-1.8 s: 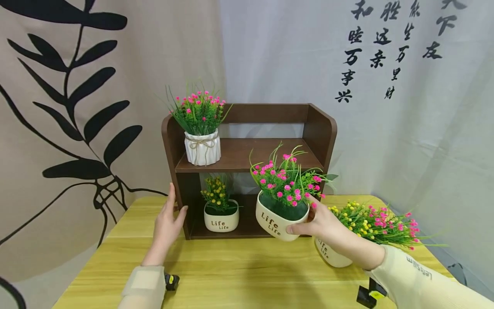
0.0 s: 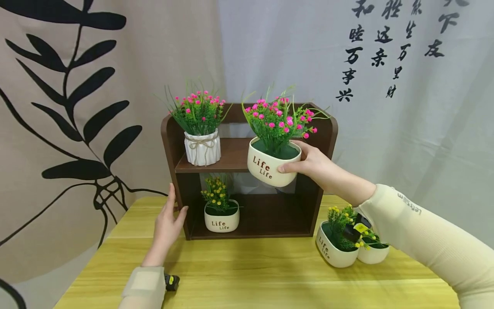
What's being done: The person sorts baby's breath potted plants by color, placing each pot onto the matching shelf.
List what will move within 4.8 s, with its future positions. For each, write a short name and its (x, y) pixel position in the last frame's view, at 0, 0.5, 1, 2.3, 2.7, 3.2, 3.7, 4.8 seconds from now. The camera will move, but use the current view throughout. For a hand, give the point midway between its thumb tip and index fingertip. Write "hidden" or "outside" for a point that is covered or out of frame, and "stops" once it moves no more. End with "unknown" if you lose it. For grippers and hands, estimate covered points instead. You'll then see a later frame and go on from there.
pink baby's breath in cream 'Life' pot: (275, 149) (271, 145) (264, 142) (249, 135) stops
right hand: (279, 152) (270, 152) (263, 148) (257, 137) (255, 137) (267, 137) (293, 152) (320, 257)

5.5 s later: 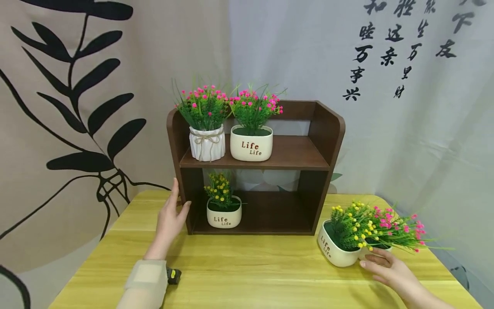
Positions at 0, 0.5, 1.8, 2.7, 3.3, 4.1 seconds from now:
yellow baby's breath in cream 'Life' pot: (343, 236) (343, 236) (341, 234) (341, 235) (332, 232) (315, 236)
right hand: (360, 254) (354, 246) (336, 245) (341, 252) (329, 241) (313, 244)

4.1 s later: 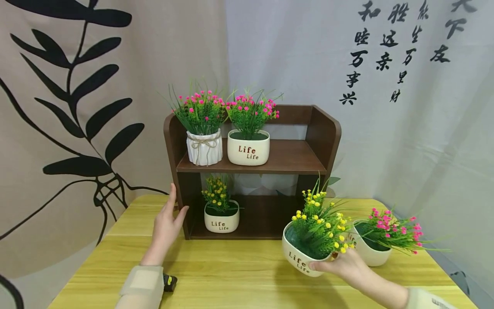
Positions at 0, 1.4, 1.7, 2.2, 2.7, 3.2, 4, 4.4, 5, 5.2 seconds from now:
yellow baby's breath in cream 'Life' pot: (310, 239) (277, 232) (274, 228) (270, 223) (269, 218) (268, 212) (265, 208) stops
right hand: (310, 247) (274, 239) (272, 234) (267, 226) (271, 222) (273, 215) (269, 210) (279, 213) (305, 228) (318, 233)

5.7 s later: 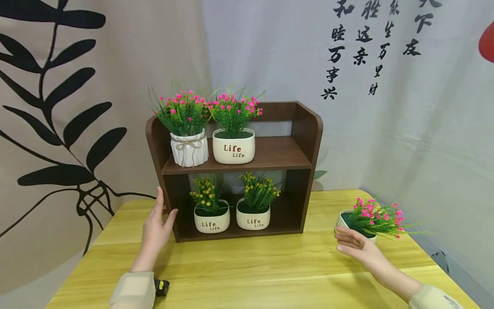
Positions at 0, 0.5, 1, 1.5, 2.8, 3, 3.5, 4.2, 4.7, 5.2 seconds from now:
leaning pink baby's breath in cream 'Life' pot: (363, 225) (363, 225) (363, 225) (363, 225) (357, 226) (357, 225) (353, 218) (346, 190) (352, 168) (356, 139)
right hand: (333, 235) (355, 244) (378, 240) (378, 234) (352, 227) (351, 227) (349, 222) (344, 195) (350, 176) (355, 145)

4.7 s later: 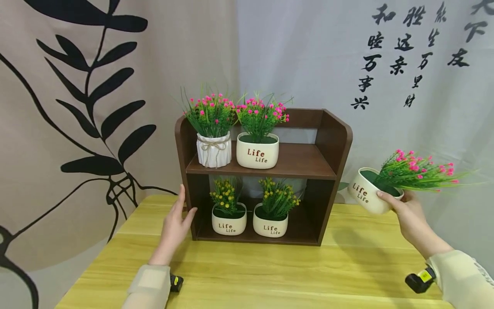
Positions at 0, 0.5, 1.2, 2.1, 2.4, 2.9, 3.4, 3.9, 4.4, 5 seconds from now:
leaning pink baby's breath in cream 'Life' pot: (382, 183) (390, 153) hidden (399, 86) (387, 83) (366, 84) (347, 96) (329, 112) (314, 133) (308, 144)
right hand: (378, 191) (387, 158) unknown

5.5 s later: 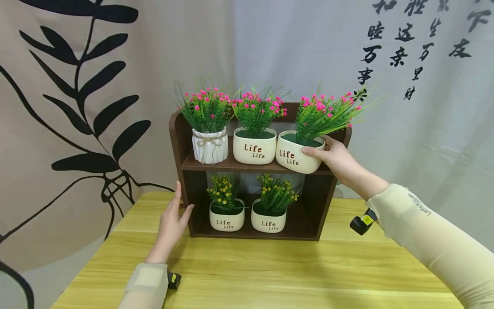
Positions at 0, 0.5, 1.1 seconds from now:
right hand: (307, 139) (314, 136) (317, 134)

